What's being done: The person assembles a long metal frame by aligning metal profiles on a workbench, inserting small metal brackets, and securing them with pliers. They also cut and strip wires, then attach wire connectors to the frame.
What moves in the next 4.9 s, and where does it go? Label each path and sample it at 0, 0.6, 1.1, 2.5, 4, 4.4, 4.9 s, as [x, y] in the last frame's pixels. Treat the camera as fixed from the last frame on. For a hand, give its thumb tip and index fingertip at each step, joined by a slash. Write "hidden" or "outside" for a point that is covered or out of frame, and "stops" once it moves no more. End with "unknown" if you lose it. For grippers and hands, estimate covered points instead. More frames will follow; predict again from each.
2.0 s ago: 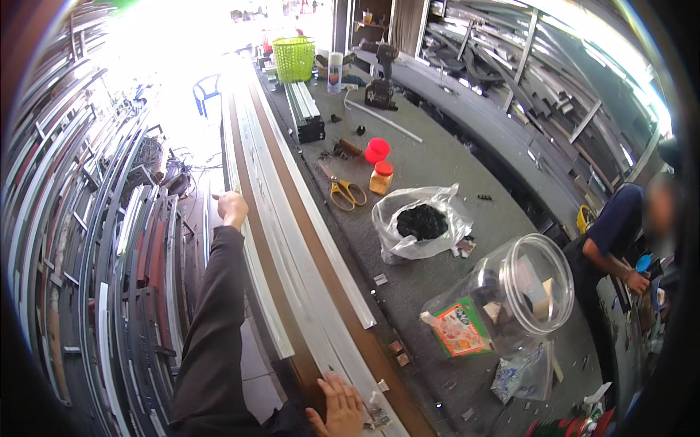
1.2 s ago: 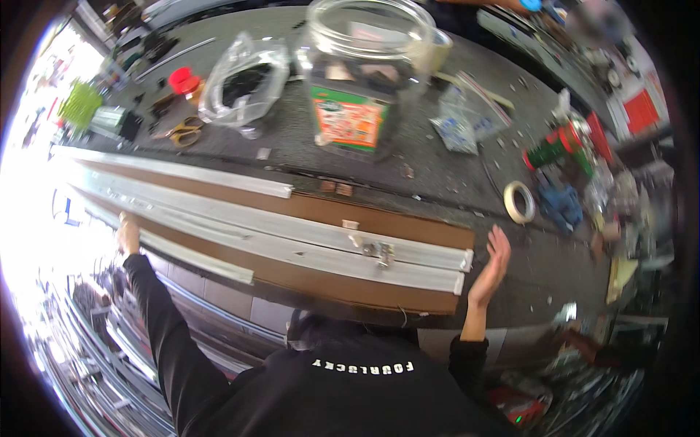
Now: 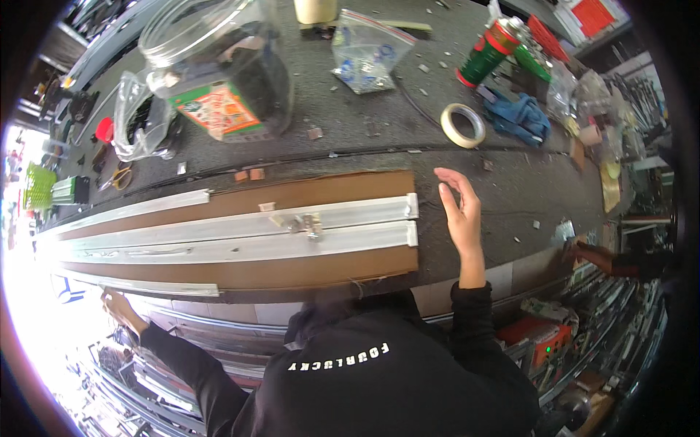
left hand: [102, 286]/[105, 293] [314, 330]/[319, 330] [335, 306]/[330, 306] [142, 213]/[123, 206] [122, 297]/[122, 293] [111, 327]/[114, 326] [42, 272]/[42, 270]
right hand: [440, 189]/[435, 173] [467, 213]/[472, 211] [435, 187]/[437, 185] [467, 165]/[420, 140] [68, 270]/[71, 269] [56, 286]/[59, 285] [46, 265]/[48, 266]

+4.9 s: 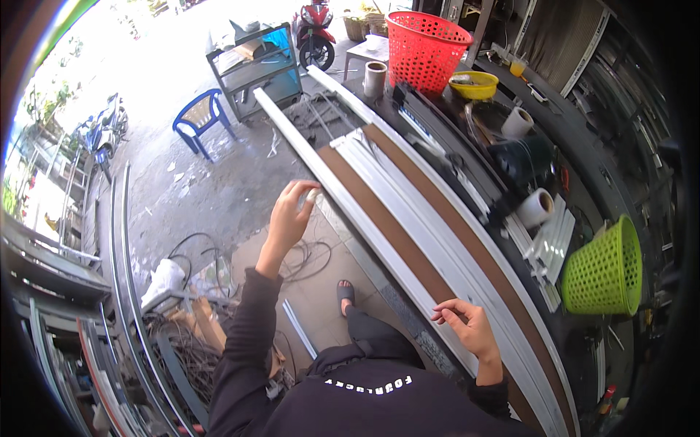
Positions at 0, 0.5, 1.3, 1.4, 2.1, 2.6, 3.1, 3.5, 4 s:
left hand: [314, 195]/[316, 186] [353, 142]/[354, 137] [349, 143]/[360, 144] [351, 142]/[358, 141] [345, 146]/[347, 147] [309, 113]/[310, 125] [334, 96]/[326, 110] [358, 96]/[367, 91] [375, 190]/[400, 201]
right hand: [444, 310]/[436, 311] [398, 181]/[397, 182] [398, 149]/[400, 147] [399, 151]/[400, 148] [401, 151]/[401, 150] [402, 149]/[401, 148] [361, 136]/[364, 135] [349, 143]/[349, 145] [344, 140]/[344, 140]

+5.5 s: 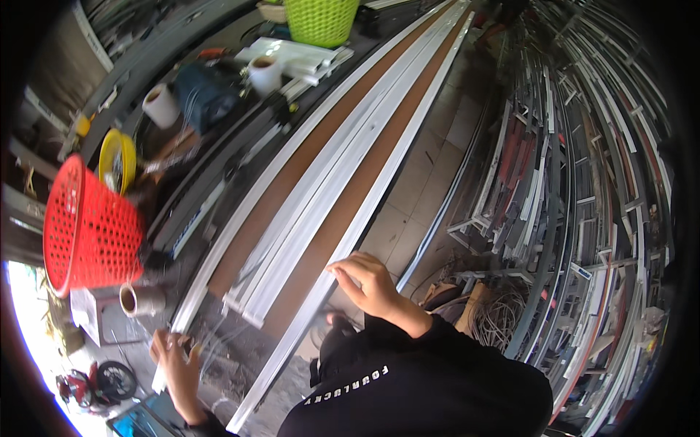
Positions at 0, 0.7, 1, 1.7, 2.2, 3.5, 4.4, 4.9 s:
left hand: [193, 346]/[181, 342] [452, 176]/[444, 174] [451, 147]/[437, 149] [497, 84]/[490, 84] [486, 43]/[480, 44] outside outside [509, 33]/[509, 35]
right hand: [337, 271]/[334, 269] [475, 184]/[479, 186] [473, 153]/[473, 156] [506, 98]/[508, 105] [492, 50]/[492, 53] [473, 1]/[469, 3] outside/[474, 1] outside

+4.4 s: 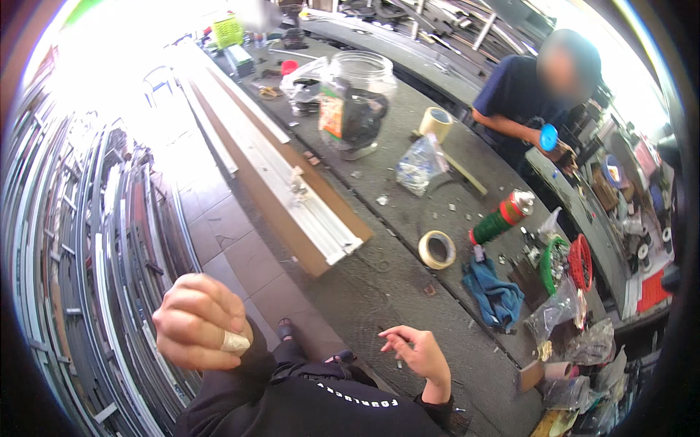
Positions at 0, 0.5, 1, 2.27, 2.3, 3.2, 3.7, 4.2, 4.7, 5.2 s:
left hand: [233, 358]/[238, 355] [169, 277]/[162, 253] [155, 236]/[130, 197] [150, 111]/[152, 112] [153, 107]/[155, 107] [145, 45]/[147, 42] [155, 39]/[159, 38] [151, 31]/[149, 28] [153, 32]/[154, 26] [145, 35]/[145, 30]
right hand: [388, 340]/[384, 336] [296, 264]/[291, 287] [204, 233]/[210, 220] [158, 89]/[158, 94] [159, 84]/[158, 89] [173, 56]/[178, 54] [181, 51]/[186, 51] [177, 52]/[181, 52] [173, 55]/[177, 56] [167, 65]/[170, 65]

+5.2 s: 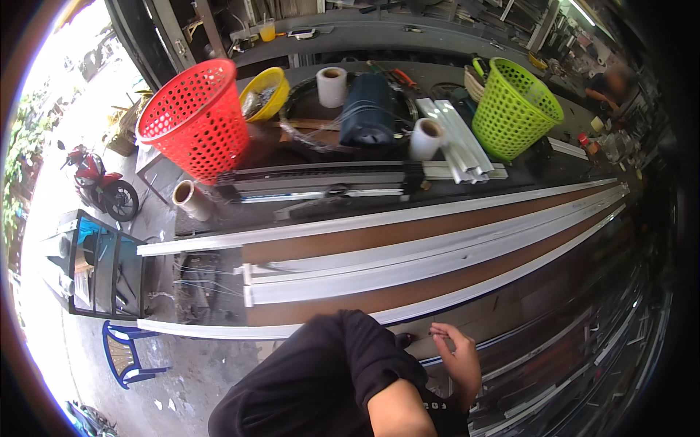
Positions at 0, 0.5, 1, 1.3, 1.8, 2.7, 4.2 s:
right hand: [435, 338]/[436, 326] [530, 352]/[533, 346] [570, 304]/[569, 303] [576, 305]/[574, 309] [615, 282]/[613, 284] [629, 245]/[626, 247] [639, 157]/[636, 152]

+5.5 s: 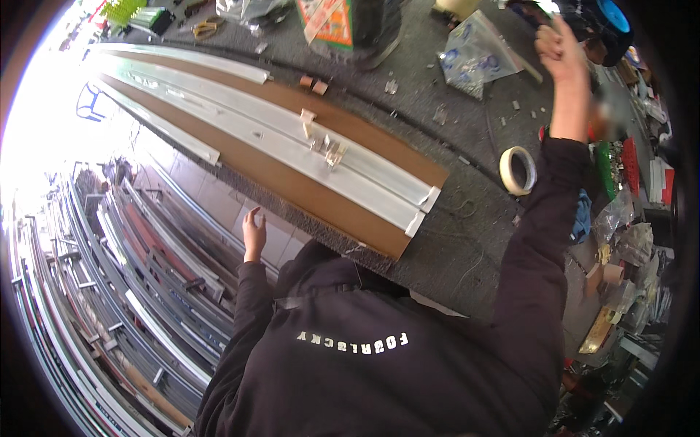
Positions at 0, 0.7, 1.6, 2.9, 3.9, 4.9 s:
metal locking pliers: [536, 15] [463, 131] [439, 132] stops
left hand: [261, 217]/[256, 208] [268, 238]/[276, 230] [230, 212]/[238, 214] [217, 223]/[220, 225] [288, 132]/[293, 134] [255, 157]/[260, 161]
right hand: [550, 14]/[556, 35] [472, 158]/[478, 145] [321, 277]/[331, 279] [347, 287]/[351, 286] [383, 277]/[388, 281] [349, 303]/[351, 305]

